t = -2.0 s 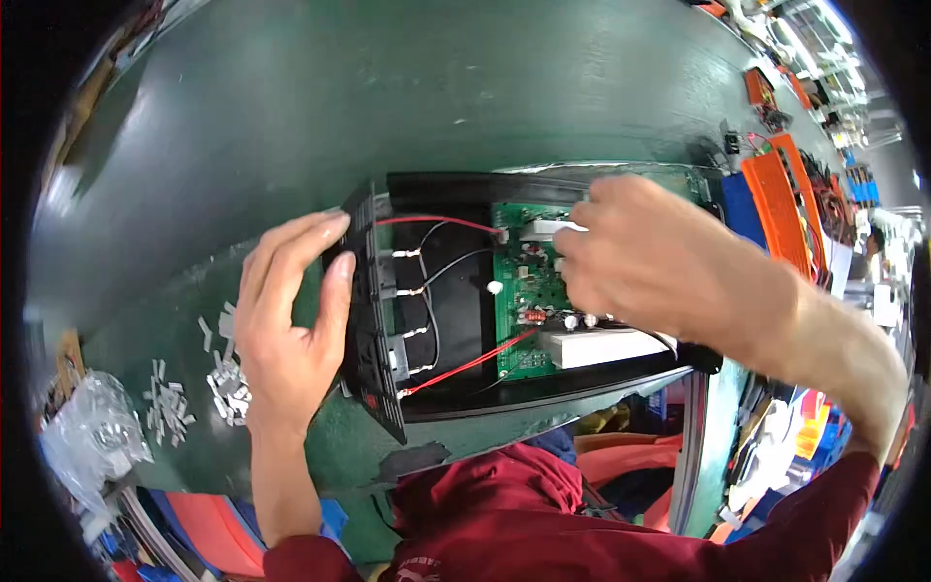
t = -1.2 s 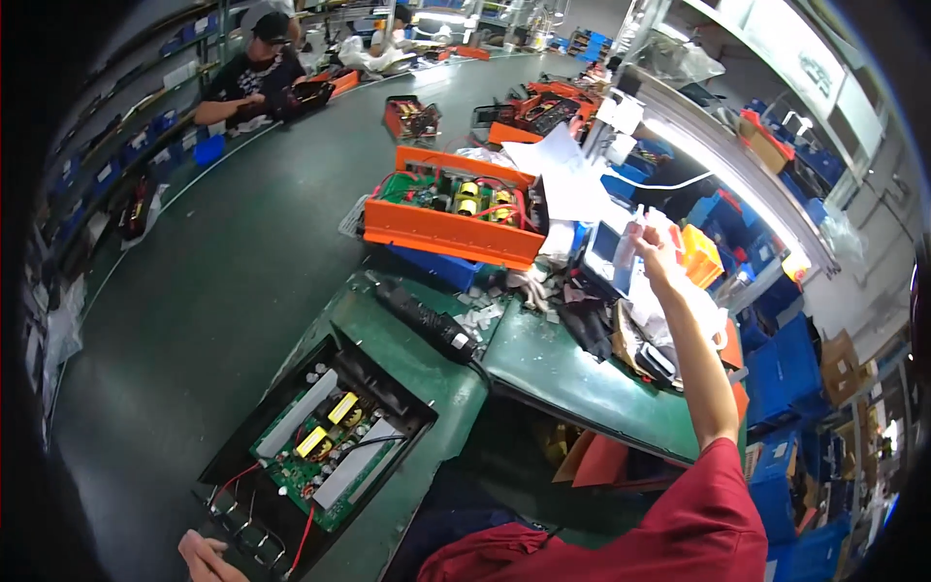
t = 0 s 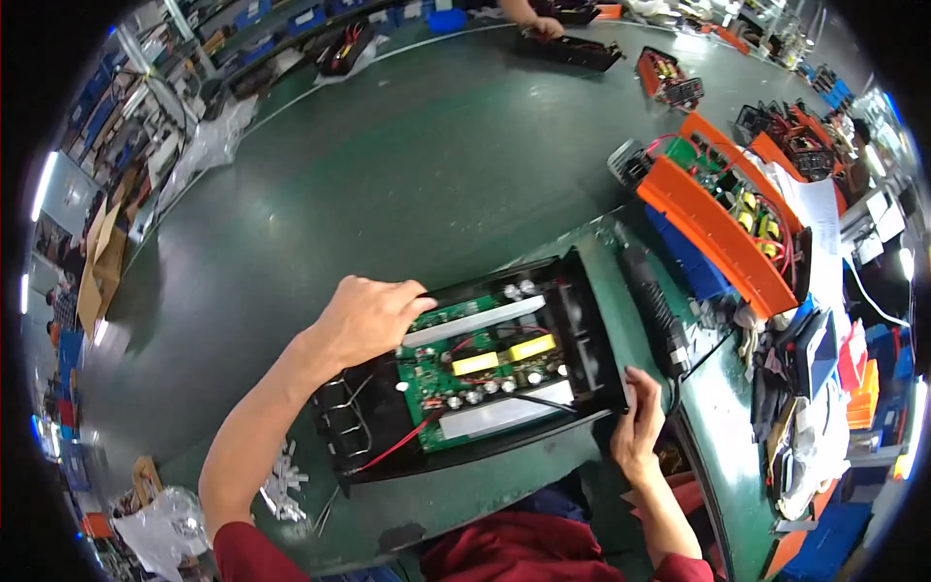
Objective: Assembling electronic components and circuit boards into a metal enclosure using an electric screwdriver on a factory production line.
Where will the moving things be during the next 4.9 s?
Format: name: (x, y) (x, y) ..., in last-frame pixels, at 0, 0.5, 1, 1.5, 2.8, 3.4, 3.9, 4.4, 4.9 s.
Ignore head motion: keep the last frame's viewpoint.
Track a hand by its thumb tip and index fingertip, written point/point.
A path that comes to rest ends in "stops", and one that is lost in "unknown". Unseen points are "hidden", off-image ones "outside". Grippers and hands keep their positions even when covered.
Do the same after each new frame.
wide black inverter enclosure with two silver heat sinks: (473, 371) (347, 213) (254, 274) stops
narrow black inverter enclosure with fan and red wires: (570, 52) (570, 52) (570, 52) (570, 52) (520, 65) (451, 261) (483, 418) (505, 409) (521, 369)
left hand: (424, 304)/(415, 299) (300, 144)/(292, 143) (481, 197)/(465, 137) (477, 336)/(463, 308) (482, 342)/(471, 313) (355, 404)/(326, 374) (409, 458)/(385, 434) (487, 375)/(463, 372) (486, 330)/(461, 372)
right hand: (626, 389)/(629, 369) (614, 391)/(621, 371) (614, 345)/(612, 323) (596, 82)/(597, 79) (536, 77)/(537, 67) (524, 298)/(522, 283) (556, 433)/(544, 432) (581, 443)/(579, 438) (624, 428)/(629, 409)

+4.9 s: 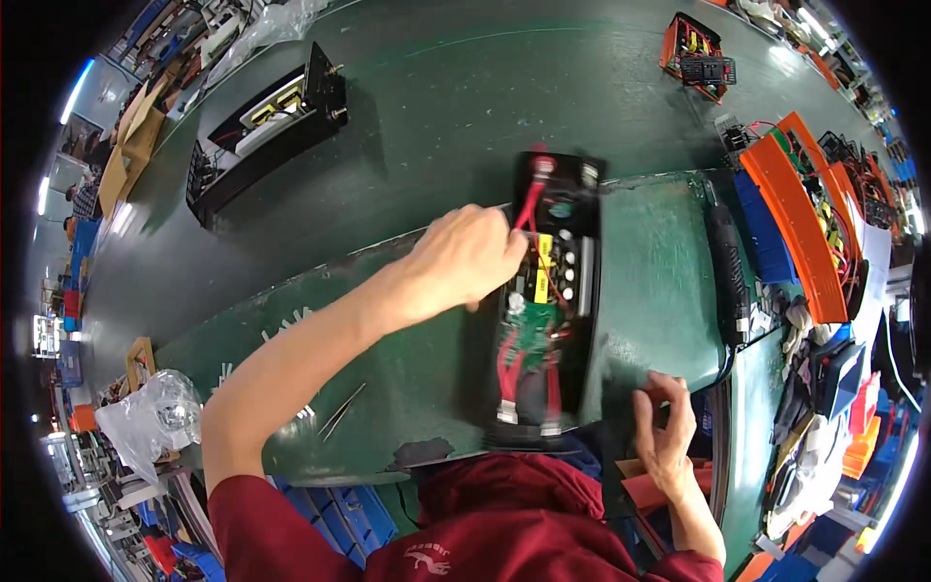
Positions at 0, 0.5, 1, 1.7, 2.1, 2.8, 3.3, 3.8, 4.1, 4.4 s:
narrow black inverter enclosure with fan and red wires: (544, 295) (540, 294) (532, 336) (535, 336) (543, 330) (541, 326) (540, 330) (558, 324) stops
left hand: (516, 238)/(475, 280) (462, 332)/(457, 303) (477, 394)/(472, 381) (501, 405)/(502, 375) (419, 333)/(365, 276) (447, 335)/(400, 269) (411, 323)/(378, 276) (346, 390)/(328, 358) (364, 415)/(347, 387) (366, 415)/(353, 389)
right hand: (637, 397)/(650, 376) (674, 403)/(664, 377) (684, 370)/(672, 364) (671, 382)/(664, 362) (633, 386)/(650, 360) (630, 371)/(631, 354) (635, 369)/(646, 341) (708, 373)/(710, 345) (778, 318)/(786, 283) (718, 167)/(713, 146)

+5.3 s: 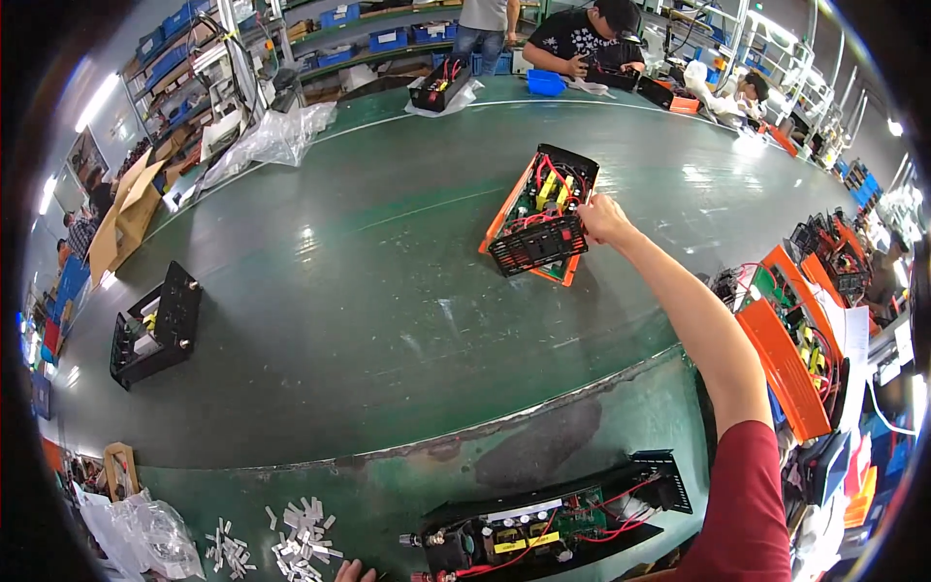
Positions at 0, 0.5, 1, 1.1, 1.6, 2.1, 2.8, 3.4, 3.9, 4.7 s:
orange inverter enclosure with four yellow transformers: (541, 214) (505, 248) (482, 267) (492, 280) (493, 310) (484, 305) (484, 442) outside outside outside
left hand: outside/(366, 573) outside/(367, 573) outside/(371, 575) outside/(370, 575) outside/(377, 572) (401, 579)/(389, 565) (394, 500)/(434, 463) outside outside outside
right hand: (573, 207)/(582, 221) (567, 242)/(571, 229) (541, 285)/(542, 269) (531, 322)/(538, 305) (567, 273)/(570, 267) (545, 276)/(552, 281) (612, 444)/(631, 425) outside outside outside

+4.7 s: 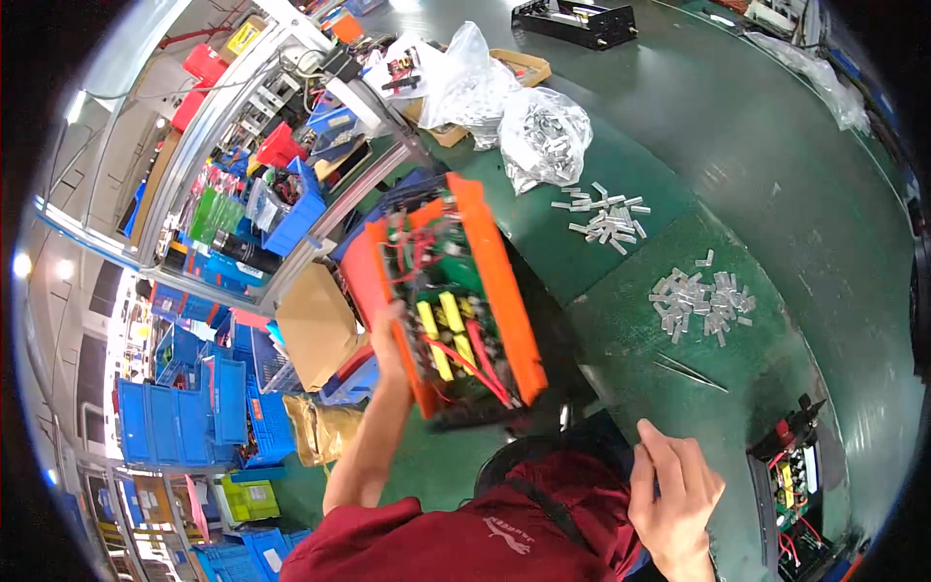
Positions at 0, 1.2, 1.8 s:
narrow black inverter enclosure with fan and red wires: (796, 495) (796, 495) (785, 476)
left hand: (389, 300)/(407, 300) (625, 355)/(644, 332) (689, 356)/(698, 346)
right hand: (640, 452)/(642, 428) (742, 537)/(765, 528) (737, 550)/(751, 530)

